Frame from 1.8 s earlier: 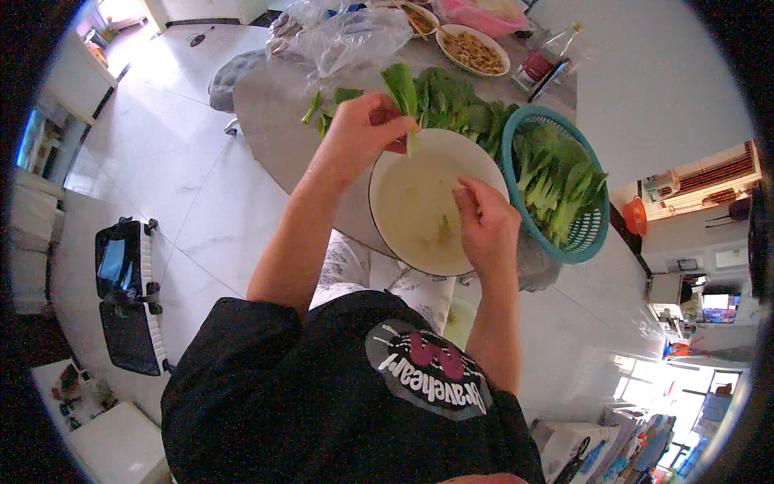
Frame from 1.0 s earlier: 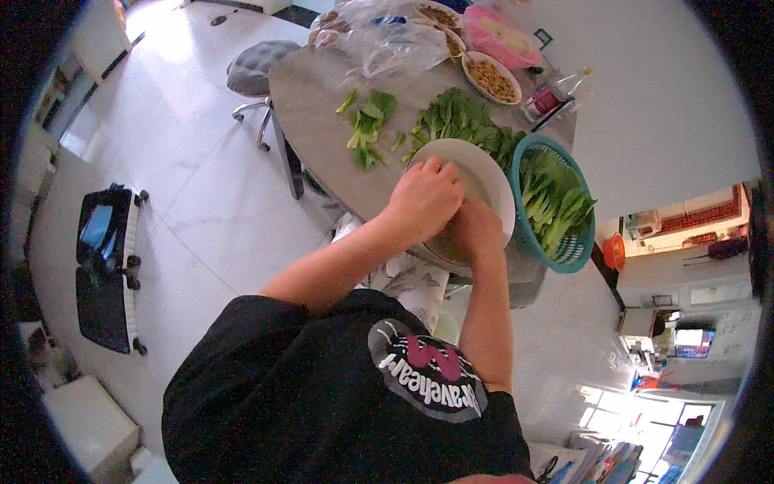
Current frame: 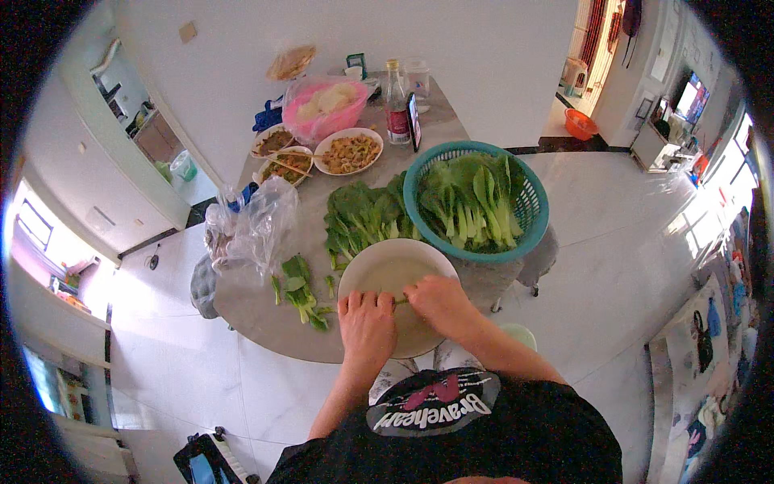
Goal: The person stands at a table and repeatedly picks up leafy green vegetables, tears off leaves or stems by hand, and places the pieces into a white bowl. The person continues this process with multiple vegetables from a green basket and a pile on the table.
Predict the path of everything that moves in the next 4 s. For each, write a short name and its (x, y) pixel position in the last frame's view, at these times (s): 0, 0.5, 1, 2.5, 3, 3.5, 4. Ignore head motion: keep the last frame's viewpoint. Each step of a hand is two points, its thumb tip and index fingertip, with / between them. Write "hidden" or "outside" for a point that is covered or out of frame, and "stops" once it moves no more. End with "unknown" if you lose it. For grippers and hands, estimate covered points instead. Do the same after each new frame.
broad bok choy leaf: (391, 299) (384, 304) (387, 301) (372, 281) (390, 298) (393, 301) (380, 294)
left hand: (387, 308)/(386, 302) (379, 312)/(378, 302) (377, 302)/(378, 291) (364, 279)/(360, 269) (374, 301)/(378, 293) (381, 296)/(377, 288) (370, 297)/(374, 284)
right hand: (420, 302)/(415, 297) (407, 306)/(405, 304) (407, 298)/(408, 294) (405, 279)/(408, 276) (422, 295)/(423, 295) (419, 282)/(415, 278) (411, 290)/(399, 279)

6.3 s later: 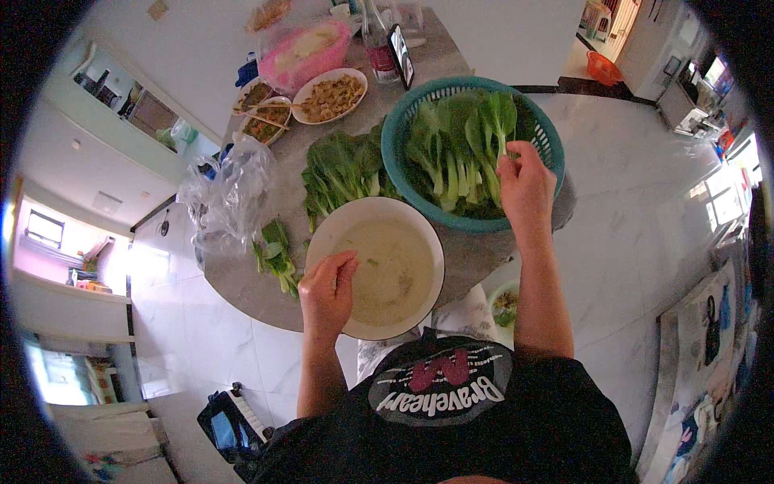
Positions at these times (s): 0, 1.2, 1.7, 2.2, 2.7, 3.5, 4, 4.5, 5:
small bok choy leaf: hidden (272, 287) (286, 272) (283, 240) (372, 254) (368, 242) (376, 248) (384, 253) (379, 245)
left hand: (350, 264)/(349, 256) (325, 247)/(323, 235) (278, 273)/(274, 272) (286, 266)/(281, 259) (355, 255)/(357, 250) (354, 238)/(359, 232) (358, 229)/(359, 231) (353, 246)/(353, 242) (355, 235)/(359, 226)
right hand: (504, 158)/(509, 149) (391, 245)/(394, 239) (395, 244)/(398, 238) (398, 244)/(394, 235) (395, 253)/(386, 243) (394, 245)/(391, 234) (396, 245)/(387, 230) (405, 240)/(398, 230) (397, 229)/(384, 210)

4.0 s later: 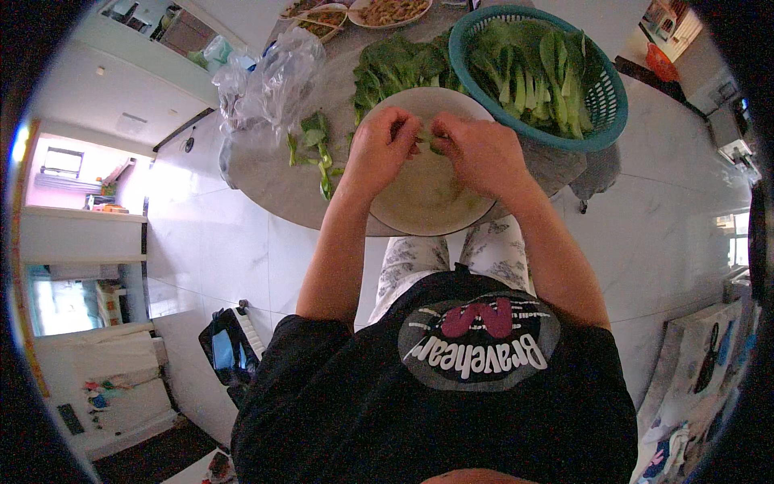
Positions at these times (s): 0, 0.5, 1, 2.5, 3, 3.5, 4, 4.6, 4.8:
small bok choy leaf: (432, 144) (437, 155) (436, 140) (457, 114) (547, 61) (544, 60) hidden hidden hidden
long bok choy leaf: (316, 131) (316, 131) (316, 131) (316, 131) (316, 131) (316, 131) (316, 131) (339, 120) (337, 124)
left hand: (413, 122)/(413, 127) (401, 146)/(402, 143) (410, 129)/(415, 121) (431, 147)/(426, 148) (425, 145)/(435, 135) (435, 149)/(443, 133) (335, 125)/(328, 121) (324, 147)/(313, 149) (313, 145)/(306, 145)
right hand: (451, 149)/(443, 131) (461, 146)/(454, 135) (454, 131)/(443, 111) (466, 111)/(467, 99) (542, 63)/(542, 50) (546, 66)/(551, 48) (422, 149)/(420, 135) (422, 155)/(418, 143) (419, 156)/(418, 143)

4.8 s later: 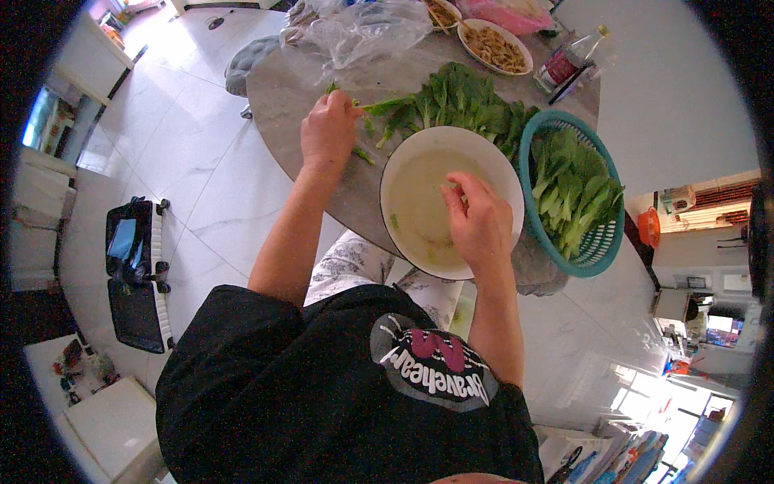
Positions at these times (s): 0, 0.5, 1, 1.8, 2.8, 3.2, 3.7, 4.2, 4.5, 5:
long bok choy leaf: (387, 108) (406, 69) (520, 161) (456, 157) (469, 187) (458, 188) (449, 200) (460, 191) (470, 185) (497, 166)
left hand: (352, 109)/(346, 104) (359, 95)/(356, 89) (459, 184)/(463, 171) (433, 197)/(432, 190) (432, 189)/(440, 176) (431, 186)/(443, 167) (433, 188)/(445, 173) (435, 190)/(443, 178) (438, 184)/(444, 171) (440, 167)/(452, 143)
right hand: (447, 191)/(452, 179) (446, 187)/(451, 179) (496, 169)/(485, 165) (472, 186)/(472, 190) (504, 185)/(502, 184) (488, 187)/(489, 186) (473, 203)/(473, 203) (500, 206)/(490, 185) (527, 208)/(518, 184) (532, 206)/(530, 194)

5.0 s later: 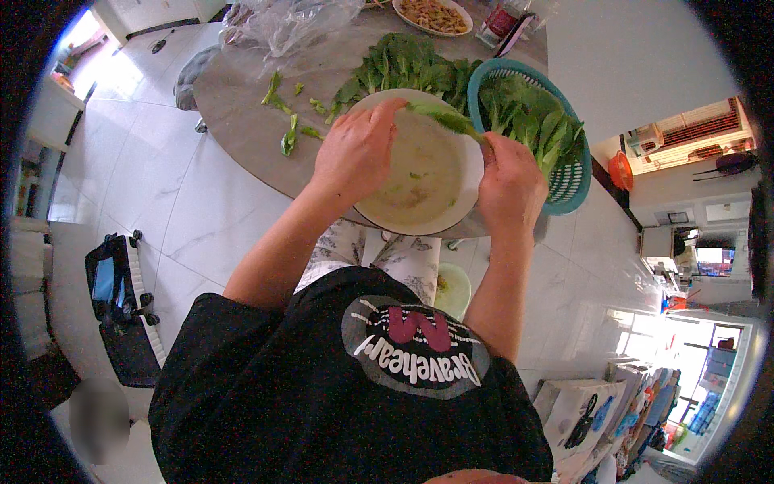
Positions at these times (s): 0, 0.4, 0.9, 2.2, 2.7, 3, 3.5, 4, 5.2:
long bok choy leaf: (447, 119) (526, 100) (521, 103) hidden hidden hidden hidden hidden hidden
bunch of small bok choy stems: (291, 128) (291, 128) (291, 128) (283, 105) (294, 101) (281, 87) (283, 83) (308, 85) (406, 126)
left hand: (390, 130)/(398, 105) (394, 125)/(398, 111) (375, 110)/(375, 94) (325, 124)/(324, 111) (326, 116)/(327, 104) (278, 94)/(275, 82) (281, 91)/(269, 84) (302, 96)/(293, 89) (401, 113)/(411, 112)
right hand: (490, 151)/(485, 140) (531, 141)/(537, 137) (521, 132)/(525, 132) (402, 176)/(403, 165) (400, 179)/(403, 168) (402, 179)/(402, 169) (396, 182)/(399, 172) (397, 180)/(400, 172) (402, 166)/(411, 153)

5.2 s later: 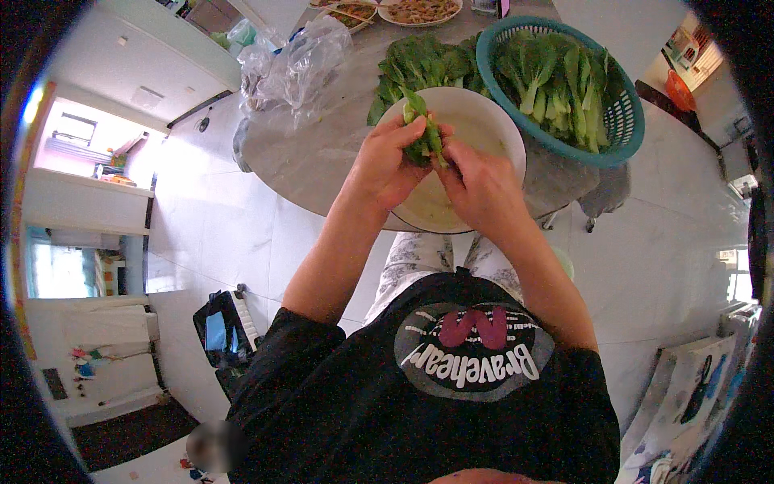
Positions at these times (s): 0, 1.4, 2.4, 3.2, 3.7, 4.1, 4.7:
bunch of small bok choy stems: (422, 131) (428, 130) hidden (416, 109) (419, 112) (413, 118) (417, 119)
left hand: (418, 118)/(430, 113) (419, 136)/(421, 129) (414, 145)/(418, 137) (430, 106)/(423, 113) (419, 84)/(412, 107) (424, 112)/(427, 116) (418, 91)/(405, 92)
right hand: (439, 169)/(445, 153) (429, 169)/(442, 165) (434, 167)/(449, 164) (441, 150)/(450, 144) (438, 152)/(446, 151) (432, 155)/(442, 151) (436, 161)/(445, 161)

